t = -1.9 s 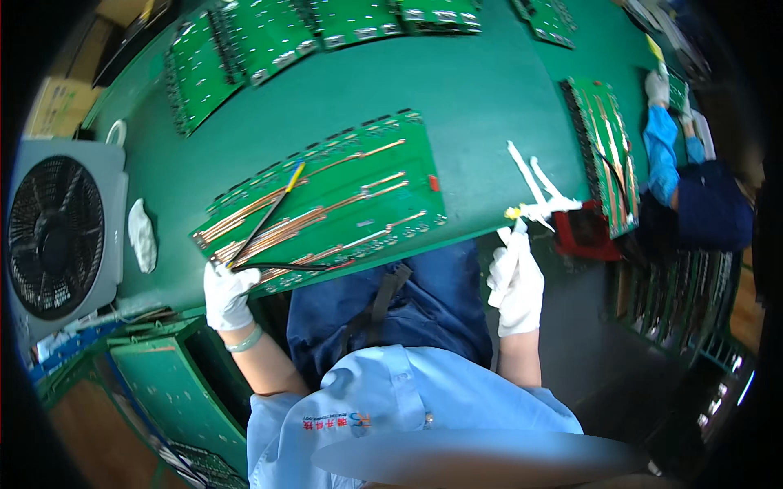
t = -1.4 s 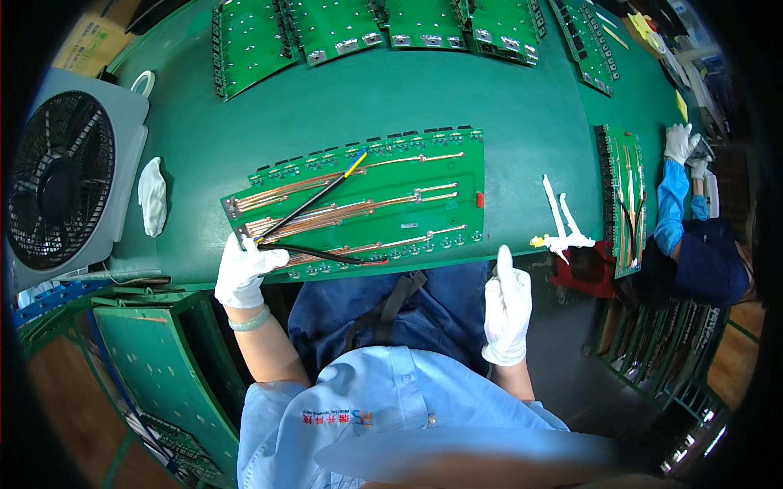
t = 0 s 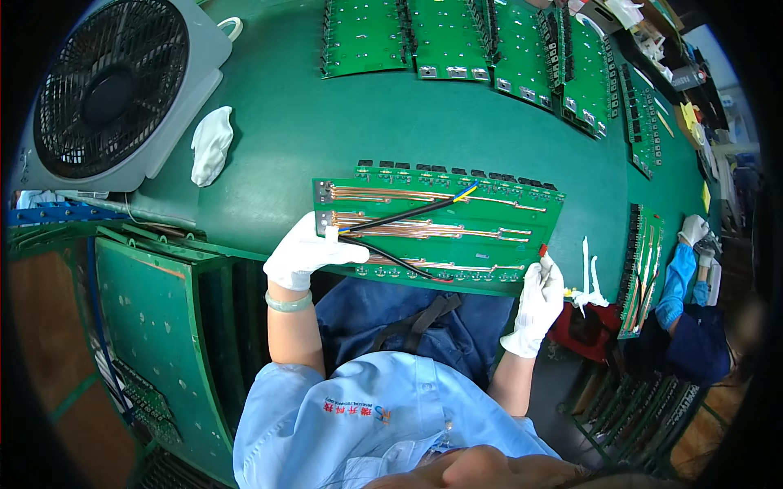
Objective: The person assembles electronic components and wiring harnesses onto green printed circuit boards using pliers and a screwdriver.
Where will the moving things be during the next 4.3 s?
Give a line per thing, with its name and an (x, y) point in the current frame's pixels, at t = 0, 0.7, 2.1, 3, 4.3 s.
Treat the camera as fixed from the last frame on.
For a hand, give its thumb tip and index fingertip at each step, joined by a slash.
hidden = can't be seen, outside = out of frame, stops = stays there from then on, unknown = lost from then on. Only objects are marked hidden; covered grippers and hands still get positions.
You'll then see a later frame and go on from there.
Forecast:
green circuit board with copper bars and cable: (443, 229) (437, 226) (439, 222) (423, 181) (453, 210)
flat metal cutter blade: hidden hidden hidden (493, 302) (541, 252)
left hand: (368, 253)/(369, 211) (360, 254)/(361, 209) (382, 271)/(360, 217) (402, 268)/(400, 206) (375, 176)/(351, 148)
right hand: (533, 268)/(542, 253) (528, 266)/(536, 251) (488, 295)/(515, 262) (473, 291)/(475, 267) (543, 265)/(531, 263)

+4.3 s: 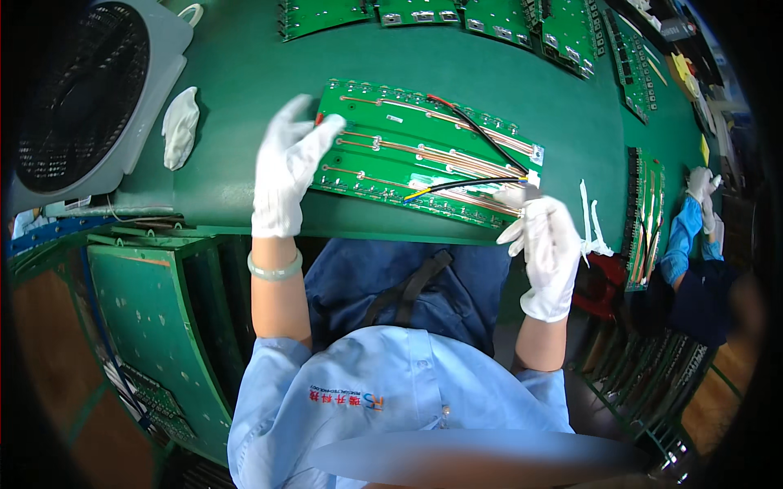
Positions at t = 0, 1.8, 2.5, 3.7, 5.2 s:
green circuit board with copper bars and cable: (428, 154) (411, 155) (414, 148) (416, 156) (418, 154)
flat metal cutter blade: (532, 196) (477, 197) (421, 192) hidden hidden
left hand: (340, 128)/(315, 104) (304, 155)/(314, 151) (323, 135)/(318, 143) (312, 143)/(308, 155) (312, 140)/(308, 152)
right hand: (535, 209)/(523, 209) (487, 209)/(485, 197) (444, 204)/(434, 174) (454, 222)/(438, 194) (471, 225)/(466, 201)

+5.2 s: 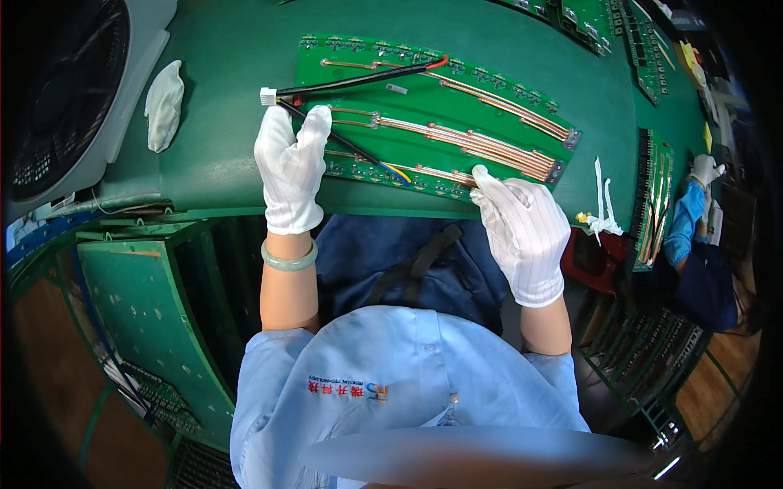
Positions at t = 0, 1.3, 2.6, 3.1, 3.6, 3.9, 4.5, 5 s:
flat metal cutter blade: hidden hidden (469, 230) (453, 254) hidden hidden hidden (455, 258)
left hand: (317, 107)/(312, 121) (317, 112)/(315, 104) (307, 99)/(318, 110) (292, 98)/(309, 118) (296, 92)/(309, 92) (297, 86)/(311, 111) (282, 102)/(294, 92) (275, 102)/(293, 88)
right hand: (492, 201)/(490, 175) (473, 211)/(471, 186) (460, 226)/(465, 212) (440, 262)/(453, 237) (424, 259)/(420, 252) (420, 283)/(412, 276) (455, 260)/(455, 247) (446, 268)/(443, 255)

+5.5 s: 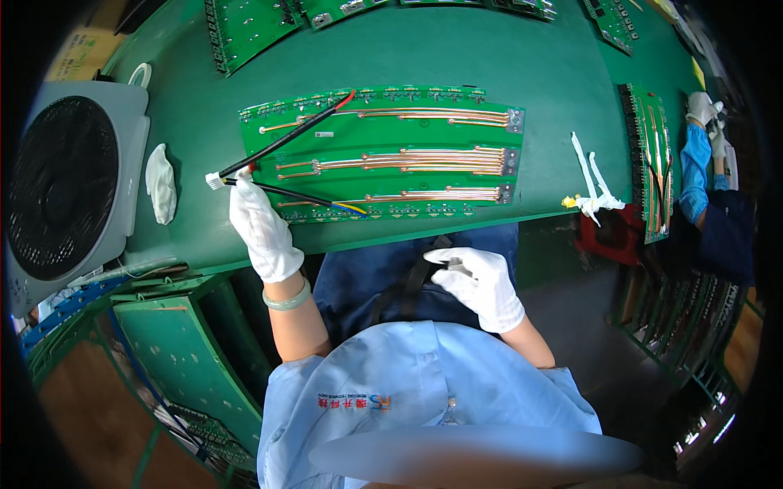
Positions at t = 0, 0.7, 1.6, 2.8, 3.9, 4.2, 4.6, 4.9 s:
flat metal cutter blade: (454, 264) (469, 220) (466, 224) (463, 254) hidden hidden (412, 283) (311, 286)
left hand: (237, 180)/(259, 164) (232, 185)/(255, 162) (237, 180)/(255, 161) (234, 186)/(254, 162) (237, 199)/(254, 167) (235, 199)/(256, 164) (246, 197)/(267, 158) (255, 188)/(270, 161)
right hand: (443, 268)/(440, 259) (464, 237)/(453, 225) (461, 239)/(448, 236) (450, 260)/(461, 257) (432, 275)/(435, 270) (440, 265)/(433, 250) (398, 260)/(378, 221) (314, 263)/(290, 211)

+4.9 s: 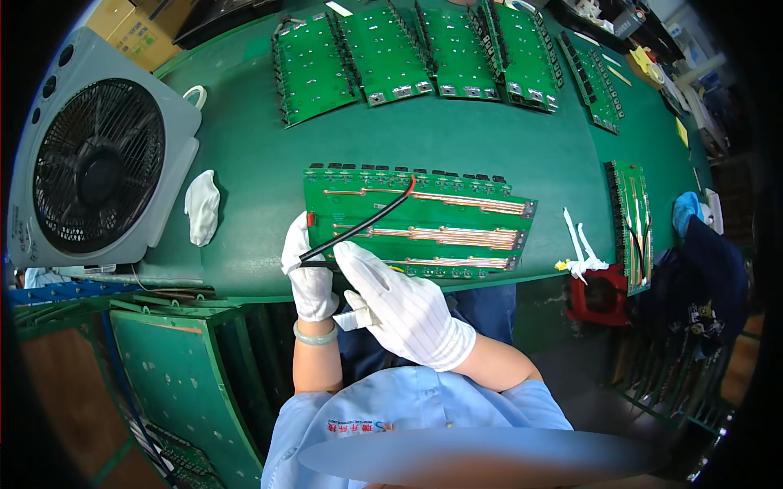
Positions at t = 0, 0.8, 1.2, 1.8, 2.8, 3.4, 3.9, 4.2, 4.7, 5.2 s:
green circuit board with copper bars and cable: (418, 225) (430, 224) (429, 220) (426, 217) (435, 215) (443, 226) (442, 232) (438, 234) (430, 238) (433, 241)
flat metal cutter blade: (356, 319) (542, 271) (541, 257) (546, 255) (561, 239) (567, 238) (564, 243) (561, 247) (554, 251) (562, 273)
left hand: (310, 232)/(321, 212) (333, 224)/(327, 214) (333, 215)/(328, 208) (307, 215)/(326, 204) (255, 238)/(337, 193) (247, 249)/(350, 212) (333, 253)/(345, 224) (333, 254)/(343, 229) (326, 253)/(335, 224) (320, 243)/(325, 219)
right hand: (357, 302)/(352, 254) (515, 258)/(510, 242) (522, 243)/(512, 225) (520, 237)/(519, 217) (543, 235)/(535, 234) (546, 237)/(543, 228) (543, 245)/(540, 231) (542, 244)/(536, 233) (536, 241)/(531, 232) (539, 261)/(527, 252)

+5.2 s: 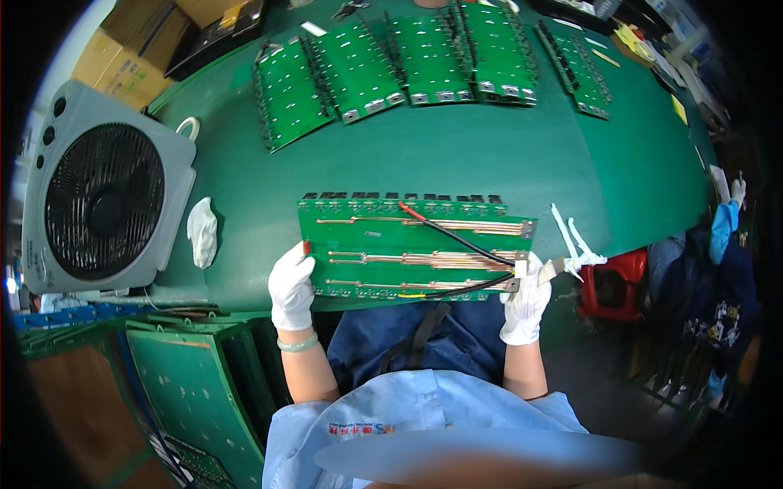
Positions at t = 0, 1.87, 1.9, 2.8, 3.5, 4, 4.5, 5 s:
green circuit board with copper bars and cable: (416, 249) (646, 208) stops
green circuit board with copper bars and cable: (294, 93) (285, 150) (288, 164) (409, 239) (427, 241) (428, 237) (428, 240) (431, 244)
flat metal cutter blade: (549, 271) hidden hidden hidden hidden (368, 330) (389, 328) (413, 322)
left hand: (305, 261)/(311, 237) (282, 188)/(274, 199) (299, 204)/(288, 217) (312, 266)/(300, 241) (335, 255)/(345, 241) (333, 250)/(348, 239) (330, 251)/(345, 241) (322, 254)/(341, 245)
right hand: (524, 261)/(512, 252) (565, 269)/(555, 252) (554, 267)/(543, 252) (491, 213)/(499, 187) (434, 314)/(426, 294) (389, 318)/(370, 284) (411, 314)/(397, 278) (438, 311)/(424, 273)

